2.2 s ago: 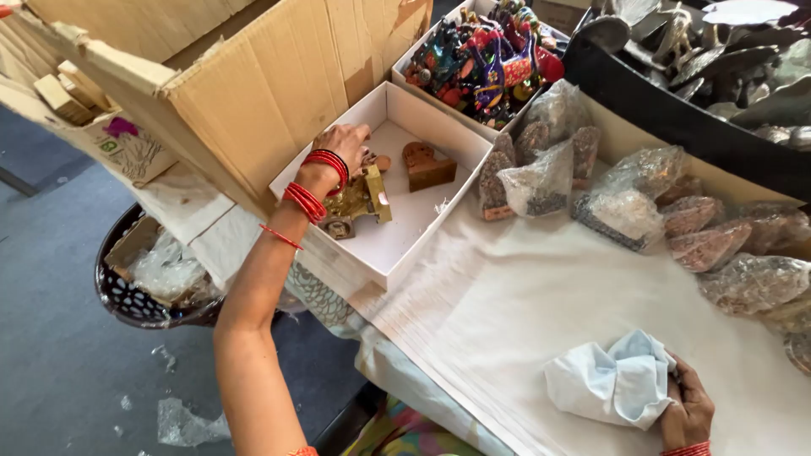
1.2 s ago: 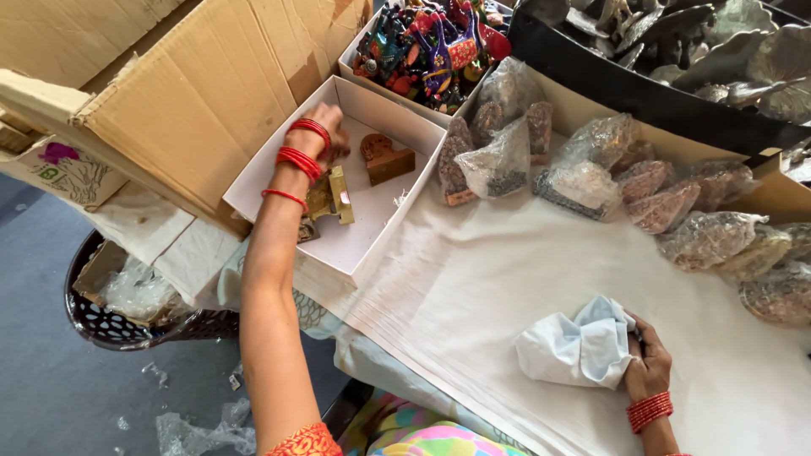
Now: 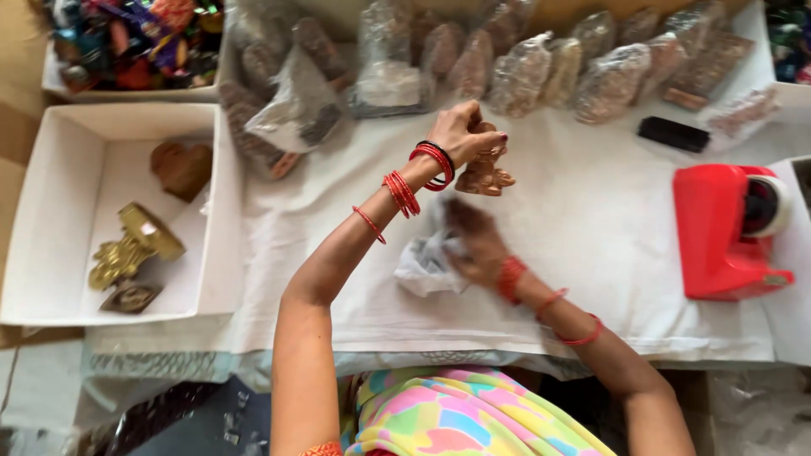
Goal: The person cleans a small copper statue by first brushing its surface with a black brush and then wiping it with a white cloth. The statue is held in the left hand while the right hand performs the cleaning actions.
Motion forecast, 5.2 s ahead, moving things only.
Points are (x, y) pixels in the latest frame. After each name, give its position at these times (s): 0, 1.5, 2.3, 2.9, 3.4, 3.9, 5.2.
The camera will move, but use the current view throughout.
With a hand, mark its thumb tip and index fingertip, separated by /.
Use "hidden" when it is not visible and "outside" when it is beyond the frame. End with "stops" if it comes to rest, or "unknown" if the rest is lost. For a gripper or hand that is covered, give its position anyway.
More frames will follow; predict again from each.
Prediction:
small copper statue: (484, 165) (500, 159) (490, 183) (495, 172) (497, 171) (497, 171) (501, 166)
pale blue-white cloth: (428, 262) (664, 242) stops
black brush: (673, 134) (673, 134) (678, 110) (539, 111) (497, 166) (483, 170) (476, 162)
left hand: (504, 134)/(476, 127) (515, 182)/(487, 136) (483, 219)/(480, 150) (479, 202)/(470, 142) (490, 200)/(466, 154) (484, 199)/(465, 157) (486, 199)/(454, 137)
right hand: (447, 249)/(446, 216) (595, 191)/(569, 168) (684, 133)/(700, 93) (550, 119)/(565, 87) (501, 182)/(504, 150) (495, 189)/(488, 159) (480, 178)/(471, 149)

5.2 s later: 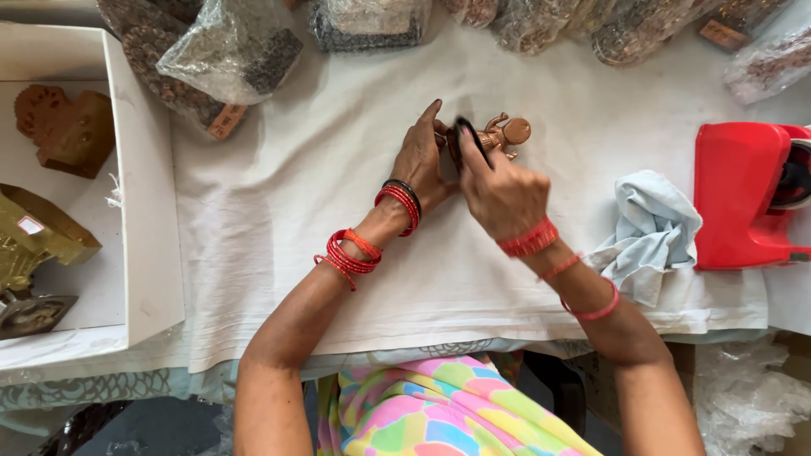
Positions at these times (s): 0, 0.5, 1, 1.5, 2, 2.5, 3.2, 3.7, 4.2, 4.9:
small copper statue: (488, 138) (482, 146) (475, 150) (469, 148) (465, 148) (465, 146) (465, 138) (468, 137) (474, 131) (470, 138)
black brush: (468, 144) (475, 168) (489, 154) (484, 130) (488, 114) (477, 124) (487, 117) (488, 116) (485, 151) (493, 109)
left hand: (469, 180)/(434, 101) (472, 184)/(436, 99) (471, 178)/(448, 130) (475, 188)/(442, 140) (474, 185)/(446, 135) (467, 177)/(449, 135) (464, 174)/(454, 123) stops
right hand: (470, 163)/(462, 127) (485, 184)/(481, 151) (494, 177)/(494, 143) (491, 150)/(493, 115) (492, 128)/(497, 96) (482, 136)/(487, 101) (485, 136)/(495, 102) (488, 135)/(499, 100) (482, 174)/(493, 137) (492, 126)/(504, 88)

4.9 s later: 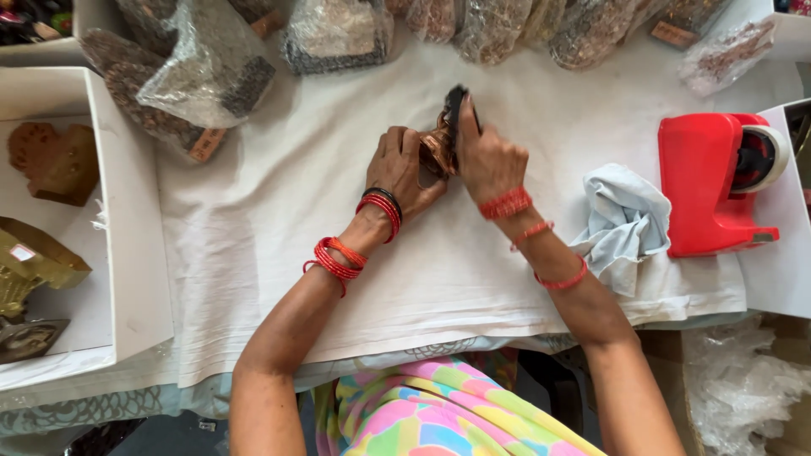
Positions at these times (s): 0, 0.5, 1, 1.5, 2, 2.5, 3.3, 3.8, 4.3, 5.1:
black brush: (455, 114) (457, 144) (457, 171) (451, 148) (450, 111) (448, 103) (460, 142) (447, 118) (439, 115) (445, 144)
left hand: (439, 182)/(423, 131) (438, 184)/(419, 137) (439, 186)/(416, 137) (432, 174)/(411, 130) (410, 165)/(411, 113) (425, 157)/(418, 119) (424, 162)/(420, 134) (429, 163)/(417, 148) (426, 165)/(420, 146) (417, 157)/(416, 147)
right hand: (460, 131)/(468, 93) (462, 165)/(473, 125) (460, 183)/(475, 145) (457, 173)/(463, 137) (454, 127)/(459, 90) (459, 110)/(466, 96) (465, 151)/(468, 127) (459, 124)/(466, 107) (454, 115)/(460, 106) (453, 151)/(460, 114)

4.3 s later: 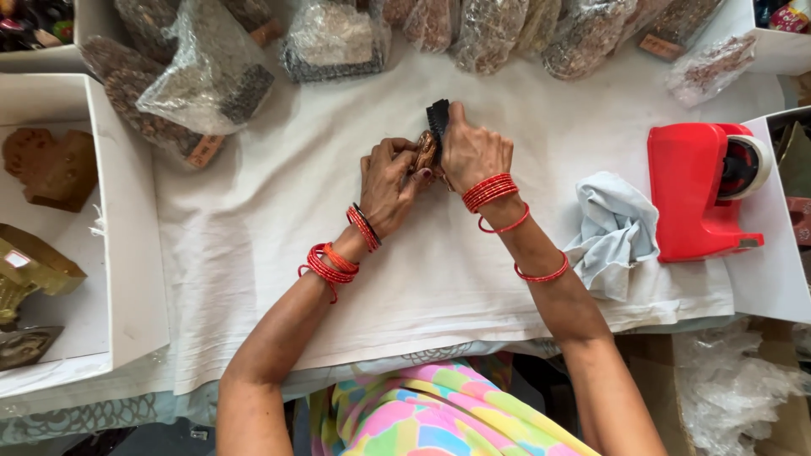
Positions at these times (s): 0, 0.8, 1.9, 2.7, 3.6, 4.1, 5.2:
small copper statue: (428, 155) (428, 156) (451, 156) (450, 159) (431, 165) (432, 163) (445, 168)
black brush: (437, 124) (445, 152) (431, 140) (436, 197) (439, 128) (446, 142) (461, 185)
left hand: (426, 173)/(420, 154) (417, 166)/(416, 156) (410, 156)/(419, 170) (407, 152)/(419, 155) (428, 170)/(424, 167) stops
right hand: (453, 124)/(458, 115) (452, 160)/(459, 124) (436, 159)/(445, 121) (445, 211)/(456, 172) (447, 138)/(458, 102) (451, 158)/(463, 121) (462, 210)/(473, 170)

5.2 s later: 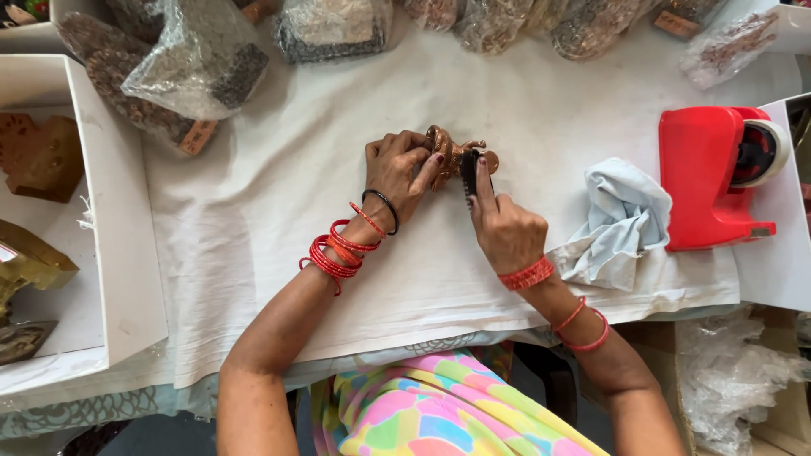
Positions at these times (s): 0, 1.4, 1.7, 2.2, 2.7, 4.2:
small copper statue: (454, 157) (456, 165) (459, 166) (462, 163) (439, 144) hidden
black brush: (470, 175) (491, 181) (507, 132) (520, 128) (515, 126) (407, 108)
left hand: (438, 160)/(432, 157) (436, 163)/(431, 163) (430, 180)/(427, 167) (438, 183)/(440, 171) (417, 150)/(409, 145) (435, 169)/(419, 140)
right hand: (471, 200)/(482, 159) (494, 194)/(508, 157) (530, 124)/(520, 108) (544, 118)/(523, 108) (537, 122)/(523, 108) (419, 127)/(414, 109)

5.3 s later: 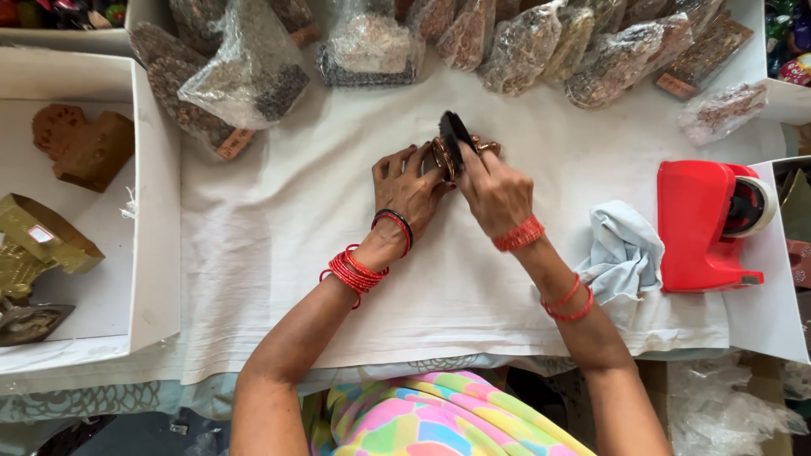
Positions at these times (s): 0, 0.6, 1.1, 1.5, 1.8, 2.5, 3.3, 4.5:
black brush: (455, 141) (451, 123) (463, 139) (466, 153) (446, 118) (470, 127) (498, 160) (495, 173)
left hand: (449, 186)/(447, 168) (457, 179)/(448, 163) (458, 176)/(449, 164) (459, 176)/(450, 163) (461, 176)/(450, 160) (456, 176)/(447, 163) (453, 172)/(445, 164) (447, 168)/(442, 160)
right hand: (465, 167)/(461, 138) (457, 142)/(460, 126) (468, 162)/(470, 146) (478, 179)/(477, 160) (457, 130)/(462, 121) (488, 143)/(483, 125) (513, 191)/(506, 159) (513, 201)/(504, 172)

